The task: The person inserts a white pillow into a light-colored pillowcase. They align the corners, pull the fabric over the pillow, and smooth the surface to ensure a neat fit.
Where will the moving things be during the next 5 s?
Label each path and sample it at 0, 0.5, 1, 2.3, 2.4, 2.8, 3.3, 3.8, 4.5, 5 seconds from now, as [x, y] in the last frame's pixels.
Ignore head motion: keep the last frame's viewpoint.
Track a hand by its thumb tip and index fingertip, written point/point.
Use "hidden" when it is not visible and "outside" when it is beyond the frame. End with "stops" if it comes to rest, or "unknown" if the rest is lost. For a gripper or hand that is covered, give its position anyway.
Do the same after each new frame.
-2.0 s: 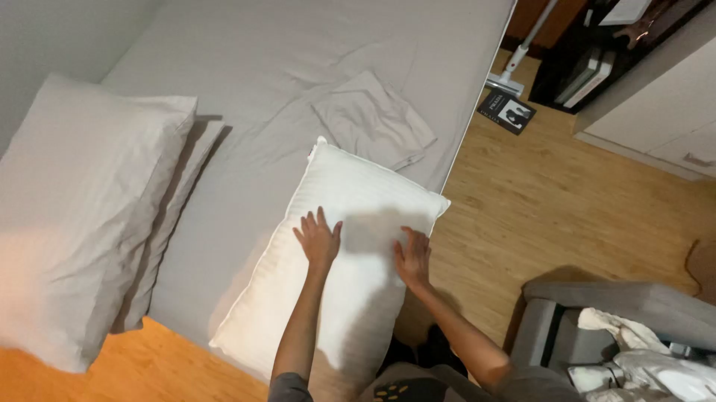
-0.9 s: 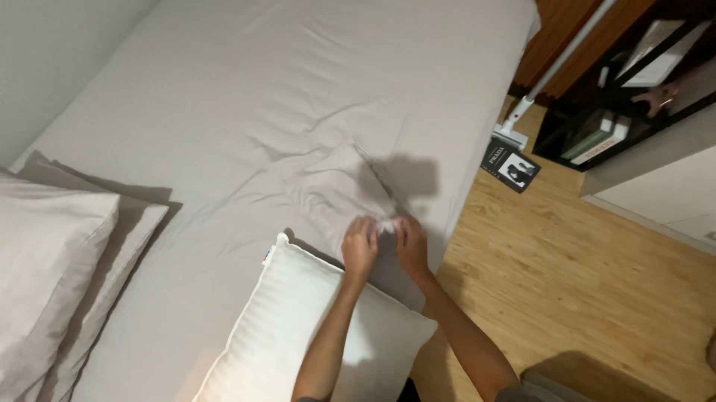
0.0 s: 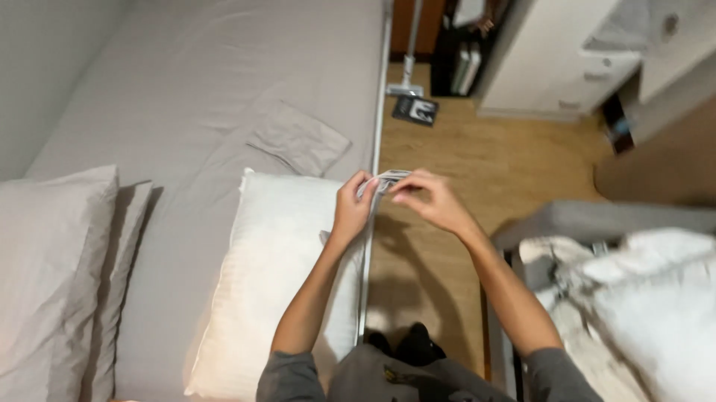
light grey pillowcase: [375, 201] [518, 358] outside outside outside outside outside outside outside outside
left hand: [377, 180]/[378, 183] [483, 283]/[481, 259] [480, 350]/[463, 341] outside outside outside outside outside outside [201, 347]/[217, 336]
right hand: [393, 198]/[392, 190] [501, 293]/[503, 290] [509, 374]/[516, 355] outside outside outside outside outside outside outside

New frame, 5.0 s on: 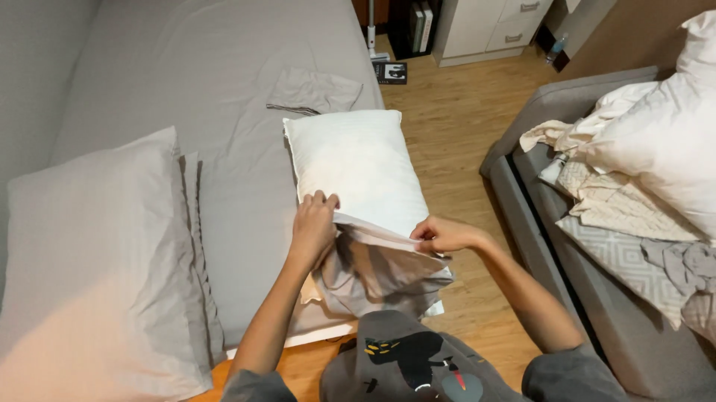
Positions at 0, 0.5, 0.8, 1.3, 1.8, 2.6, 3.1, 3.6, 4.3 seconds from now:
light grey pillowcase: [380, 268] [386, 170] [345, 133] [352, 191] [349, 195] [361, 223] [371, 229] [376, 253] [354, 229]
left hand: [326, 220]/[335, 210] [316, 134]/[311, 91] [298, 202]/[303, 183] [318, 241]/[321, 229] [317, 250]/[325, 235] [306, 258]/[321, 235] [333, 281]/[329, 248] [303, 259]/[305, 247] [272, 244]/[276, 230]
right hand: [419, 249]/[412, 251] [474, 81]/[461, 75] [433, 179]/[424, 176] [418, 216]/[403, 209] [405, 234]/[395, 229] [410, 241]/[401, 228] [430, 228]/[420, 214] [431, 249]/[431, 221] [420, 220]/[413, 212]

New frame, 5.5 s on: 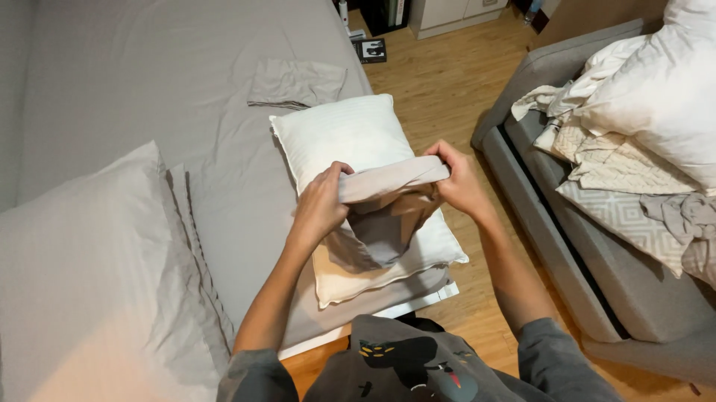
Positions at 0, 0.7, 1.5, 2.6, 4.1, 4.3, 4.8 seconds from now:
white striped pillow: [349, 151] [349, 151] [349, 151] [339, 39] [357, 266] [362, 261] [369, 267]
light grey pillowcase: [383, 210] [386, 205] [268, 15] [267, 47] [272, 155] [284, 160] [295, 174]
left hand: [338, 207]/[349, 176] [339, 189]/[346, 179] [310, 59]/[314, 34] [254, 55]/[242, 30] [327, 199]/[339, 177] [342, 205]/[352, 198] [355, 243]/[365, 223]
right hand: [431, 172]/[423, 158] [420, 163]/[413, 156] [393, 100]/[396, 94] [362, 136]/[356, 133] [329, 210]/[332, 188] stops

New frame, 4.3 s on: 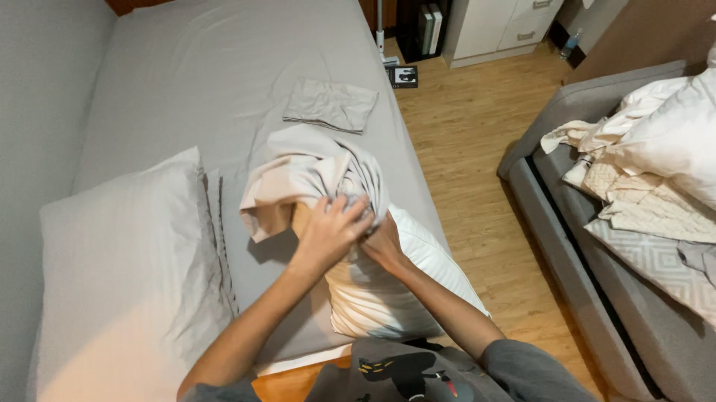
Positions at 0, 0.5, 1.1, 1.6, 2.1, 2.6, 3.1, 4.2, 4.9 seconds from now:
white striped pillow: [375, 279] [381, 286] [376, 274] [373, 262] [378, 274] [387, 257] [389, 258] [402, 233] [428, 238]
light grey pillowcase: [311, 176] [320, 190] [323, 191] [337, 191] [337, 198] [367, 180] [367, 179] [408, 156] [428, 147]
left hand: [362, 224]/[373, 218] [372, 263]/[384, 243] [352, 199]/[344, 144] [318, 189]/[328, 176] [364, 185]/[362, 185] [366, 205]/[359, 179] [384, 220]/[384, 188] [342, 171]/[343, 160] [384, 200]/[383, 189]
right hand: [353, 225]/[354, 205] [352, 226]/[356, 207] [354, 225]/[365, 209] [390, 195]/[390, 190] [367, 228]/[376, 196] [423, 215]/[420, 217] [390, 224]/[418, 196] [460, 173]/[478, 147] [451, 138]/[447, 146]

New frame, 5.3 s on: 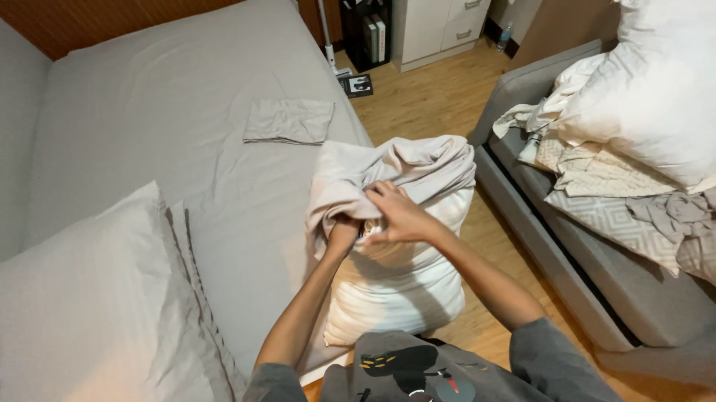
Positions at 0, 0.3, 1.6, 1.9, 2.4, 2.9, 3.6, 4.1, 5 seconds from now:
white striped pillow: [397, 255] [392, 258] [391, 245] [389, 242] [391, 245] [387, 244] [391, 240] [400, 248] [391, 251]
light grey pillowcase: [383, 173] [382, 173] [392, 165] [390, 165] [392, 165] [388, 162] [390, 158] [415, 171] [378, 179]
left hand: [372, 210]/[363, 194] [377, 211]/[366, 196] [359, 206]/[361, 193] [344, 210]/[338, 184] [347, 213]/[344, 200] [340, 204]/[337, 186] [341, 190]/[339, 193] [380, 238]/[354, 223] [326, 223]/[323, 216]
right hand: [365, 240]/[365, 202] [374, 225]/[363, 190] [386, 186]/[390, 178] [378, 195]/[371, 182] [371, 207]/[369, 175] [371, 218]/[361, 171] [379, 198]/[378, 186] [393, 187]/[405, 183] [425, 178]/[429, 163]

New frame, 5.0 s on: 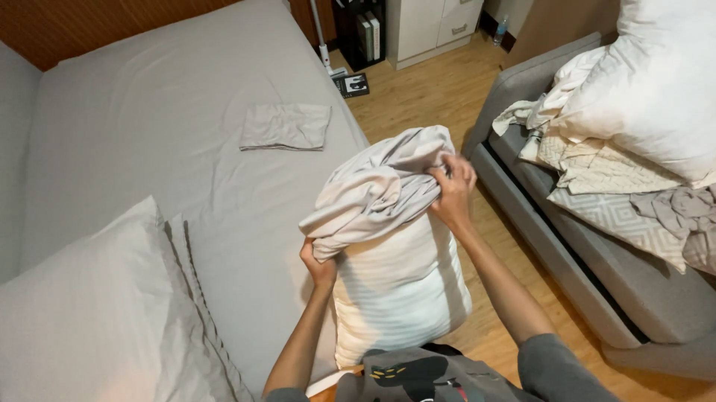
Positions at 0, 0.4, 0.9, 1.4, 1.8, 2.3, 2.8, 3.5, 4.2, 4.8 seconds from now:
white striped pillow: [394, 262] [383, 263] [380, 292] [382, 296] [384, 298] [372, 300] [367, 306] [372, 307] [369, 292] [369, 269]
light grey pillowcase: [378, 190] [348, 191] [312, 221] [309, 224] [300, 242] [294, 242] [292, 233] [312, 227] [317, 221] [330, 196]
left hand: [326, 236]/[323, 228] [309, 246]/[273, 231] [368, 248]/[362, 233] [357, 247]/[371, 223] [360, 266]/[373, 222] [338, 254]/[343, 250] [292, 234]/[293, 234] [368, 258]/[367, 263] [312, 267]/[285, 243] [328, 250]/[331, 236]
right hand: [425, 187]/[429, 173] [407, 186]/[412, 163] [373, 235]/[380, 189] [373, 233]/[364, 219] [372, 235]/[379, 227] [367, 239]/[370, 234] [354, 266]/[346, 241] [353, 240]/[359, 234] [373, 238]/[382, 241] [375, 207]/[369, 201]

